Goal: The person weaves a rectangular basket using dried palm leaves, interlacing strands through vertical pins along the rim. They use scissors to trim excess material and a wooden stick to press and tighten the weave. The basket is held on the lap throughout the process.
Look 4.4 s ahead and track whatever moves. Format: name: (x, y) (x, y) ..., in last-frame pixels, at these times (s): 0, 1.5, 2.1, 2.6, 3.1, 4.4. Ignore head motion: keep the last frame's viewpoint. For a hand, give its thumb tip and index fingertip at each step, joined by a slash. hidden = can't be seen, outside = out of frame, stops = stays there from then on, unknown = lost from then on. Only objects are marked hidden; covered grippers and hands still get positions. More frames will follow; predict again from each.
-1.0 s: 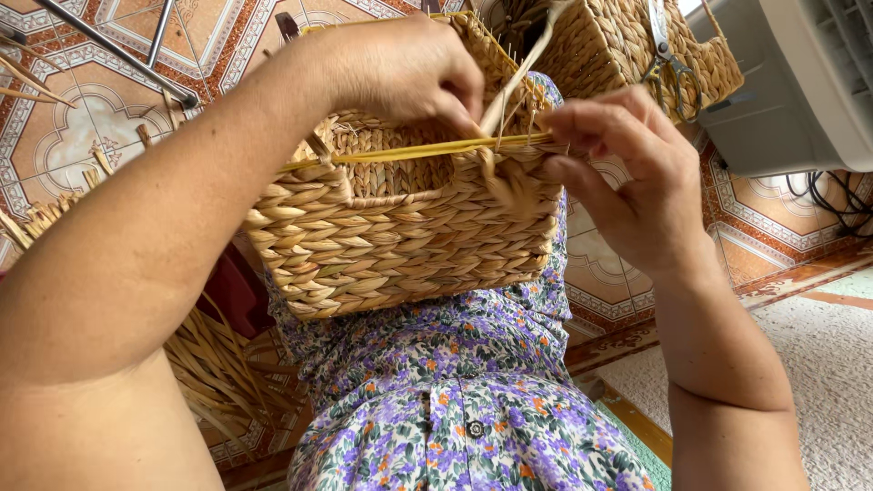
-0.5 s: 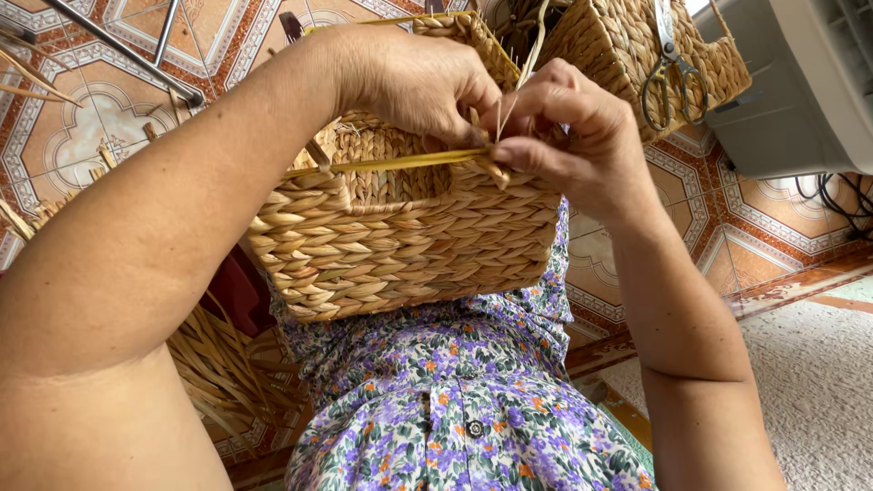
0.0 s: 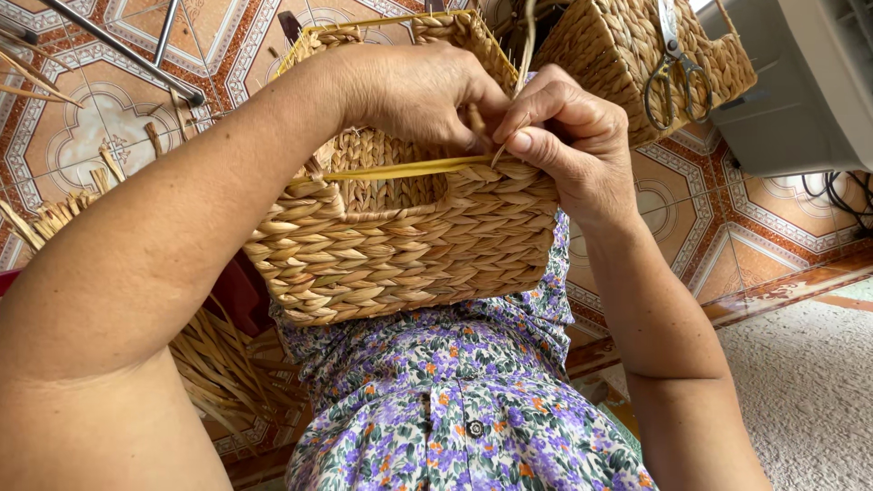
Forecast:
woven rectangular basket with yellow rim: (402, 191) (415, 172) (408, 166) (399, 171) stops
large metal scissors with dark loop handles: (672, 56) (672, 56) (664, 57) (711, 111) (621, 146) (663, 70)
left hand: (476, 152)/(502, 143) (497, 199)/(471, 184) (495, 169)/(488, 150) (534, 113)/(521, 103) (537, 113)/(528, 102) (487, 160)/(479, 154)
right hand: (509, 137)/(510, 139) (707, 104)/(711, 89) (658, 102)/(675, 77) (714, 167)/(716, 97) (649, 203)/(630, 118) (659, 81)/(685, 44)

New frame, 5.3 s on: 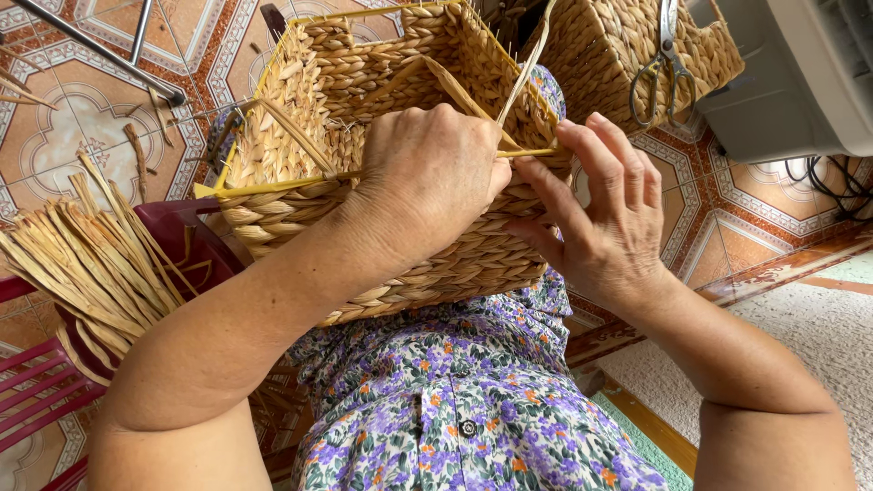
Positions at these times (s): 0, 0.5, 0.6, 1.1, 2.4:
woven rectangular basket with yellow rim: (393, 170) (393, 172) (392, 173) (392, 174) (409, 140)
left hand: (501, 163)/(467, 163) (502, 207)/(492, 141) (496, 215)/(486, 165) (479, 203)/(474, 170) (300, 179)/(251, 106)
right hand: (506, 226)/(526, 156) (557, 201)/(580, 131) (538, 206)/(564, 129) (531, 187)/(537, 139) (566, 152)/(540, 118)

